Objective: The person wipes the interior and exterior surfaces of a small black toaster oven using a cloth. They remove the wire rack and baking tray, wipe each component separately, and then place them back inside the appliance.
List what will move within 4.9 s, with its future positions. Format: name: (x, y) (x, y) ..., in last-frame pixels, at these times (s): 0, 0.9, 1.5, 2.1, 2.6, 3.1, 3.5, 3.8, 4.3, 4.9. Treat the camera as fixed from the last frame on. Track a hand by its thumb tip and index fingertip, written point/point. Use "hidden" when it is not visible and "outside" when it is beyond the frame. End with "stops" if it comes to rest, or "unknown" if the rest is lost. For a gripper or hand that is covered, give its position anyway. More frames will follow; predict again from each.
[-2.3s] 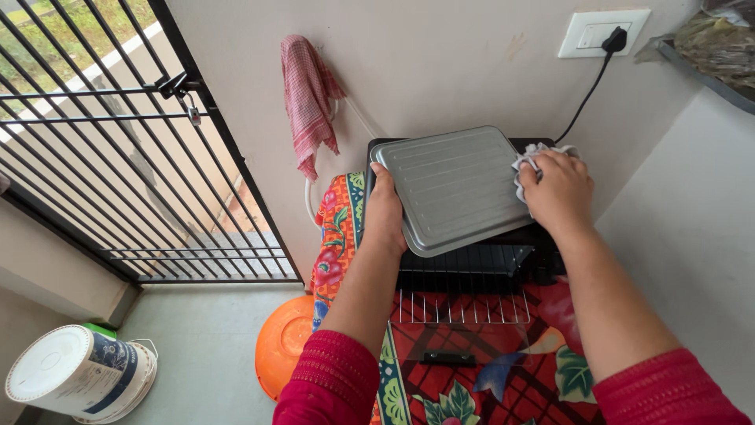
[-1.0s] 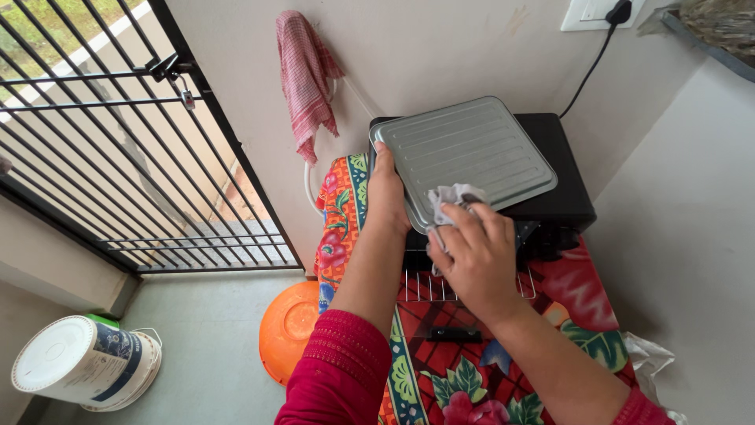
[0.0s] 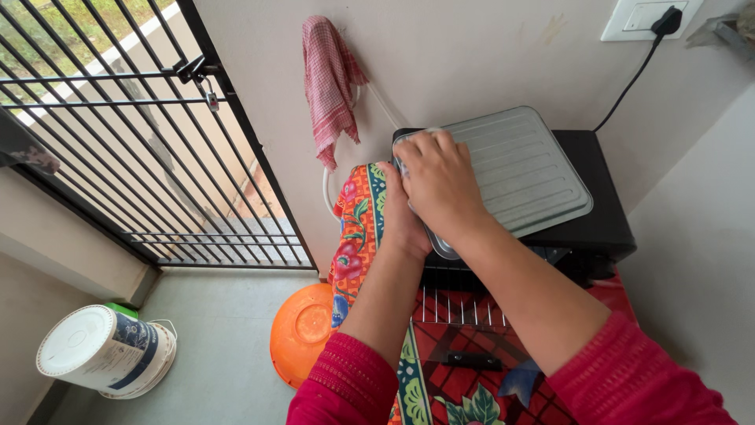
gray metal baking tray: (495, 179) (492, 173) (520, 150) (531, 184) (497, 175) (497, 183) (508, 181) (499, 176) (503, 176) (500, 169)
light gray wiping cloth: (415, 148) (444, 201) (642, 151) (632, 160) (505, 163) (518, 142) (449, 139) (434, 151) (514, 224) (453, 255)
left hand: (381, 163)/(428, 150) (399, 158)/(436, 158) (397, 156)/(439, 151) (422, 166)/(441, 150) (416, 156)/(425, 144) (436, 165)/(418, 147) (425, 160)/(434, 149) (399, 154)/(433, 157) (431, 160)/(425, 144) (427, 158)/(419, 143)
right hand: (404, 173)/(398, 151) (437, 216)/(434, 179) (623, 133)/(630, 121) (625, 177)/(618, 168) (501, 175)/(511, 131) (510, 153)/(514, 132) (442, 162)/(452, 137) (431, 188)/(424, 161) (525, 227)/(518, 222) (461, 269)/(447, 231)

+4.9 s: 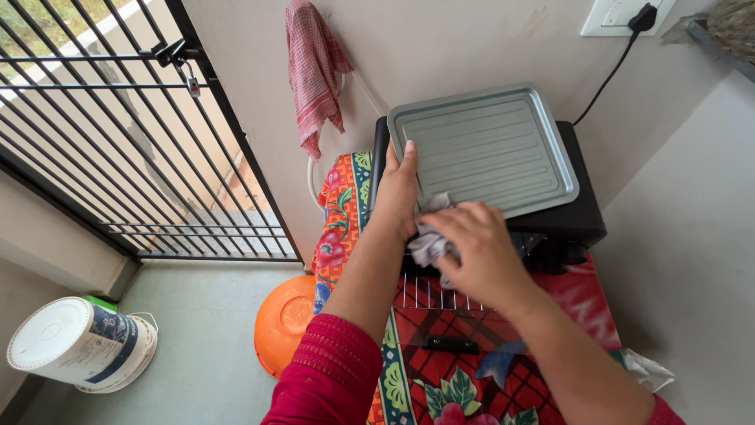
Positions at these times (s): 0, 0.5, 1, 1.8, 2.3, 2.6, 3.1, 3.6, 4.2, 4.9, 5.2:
gray metal baking tray: (480, 156) (481, 159) (471, 159) (481, 164) (478, 163) (486, 167) (491, 168) (486, 165) stops
light gray wiping cloth: (433, 238) (534, 209) (521, 141) (423, 134) (451, 137) (439, 186) (461, 168) (447, 160) (504, 134) (442, 136) (507, 140)
left hand: (409, 144)/(402, 129) (418, 147)/(406, 129) (425, 158)/(405, 130) (425, 162)/(407, 132) (409, 148)/(401, 131) (406, 148)/(403, 129) (414, 150)/(397, 149) (401, 155)/(393, 141) (405, 162)/(399, 149) (405, 159)/(401, 147) (404, 163)/(399, 143)
right hand: (440, 252)/(426, 215) (534, 228)/(527, 200) (522, 154)/(526, 125) (425, 149)/(419, 124) (449, 162)/(444, 125) (440, 215)/(425, 178) (454, 191)/(455, 161) (440, 179)/(442, 152) (491, 154)/(502, 130) (443, 156)/(429, 131) (494, 157)/(503, 136)

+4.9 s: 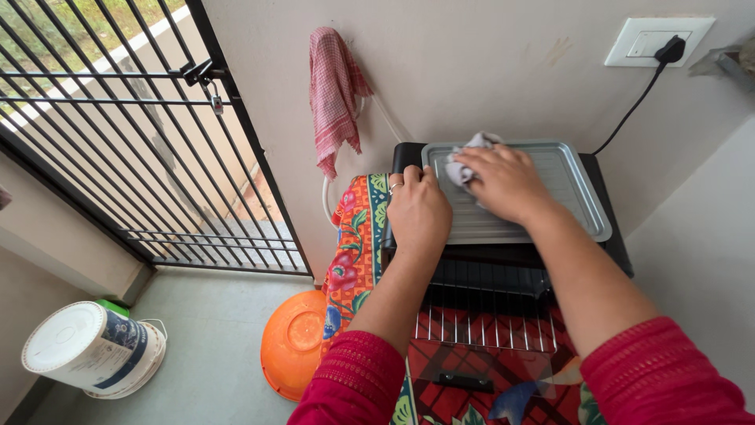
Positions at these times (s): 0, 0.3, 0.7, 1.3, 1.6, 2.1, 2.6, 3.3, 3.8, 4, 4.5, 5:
light gray wiping cloth: (470, 162) (537, 168) (476, 206) (526, 184) (466, 204) (439, 168) (542, 162) (550, 185) (488, 178) (455, 184) (513, 238) (533, 193)
right hand: (470, 182)/(456, 156) (524, 186)/(534, 163) (482, 225)/(464, 201) (571, 155)/(564, 124) (460, 198)/(450, 173) (438, 172)/(425, 152) (537, 154)/(549, 126) (542, 186)/(541, 165) (481, 170)/(484, 148) (449, 181)/(441, 159) (490, 232)/(461, 221) (529, 187)/(518, 167)

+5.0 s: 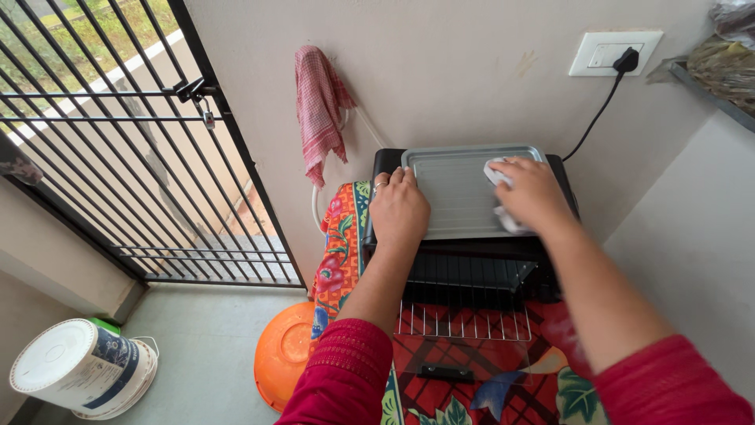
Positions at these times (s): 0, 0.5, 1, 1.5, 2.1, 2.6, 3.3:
light gray wiping cloth: (505, 190) (499, 183) (473, 195) (465, 195) (467, 169) (509, 174) (503, 157)
right hand: (500, 184)/(490, 166) (494, 179)/(489, 161) (464, 188)/(462, 167) (464, 193)/(454, 166) (432, 209)/(433, 179) (502, 186)/(518, 148) (494, 164)/(514, 140)

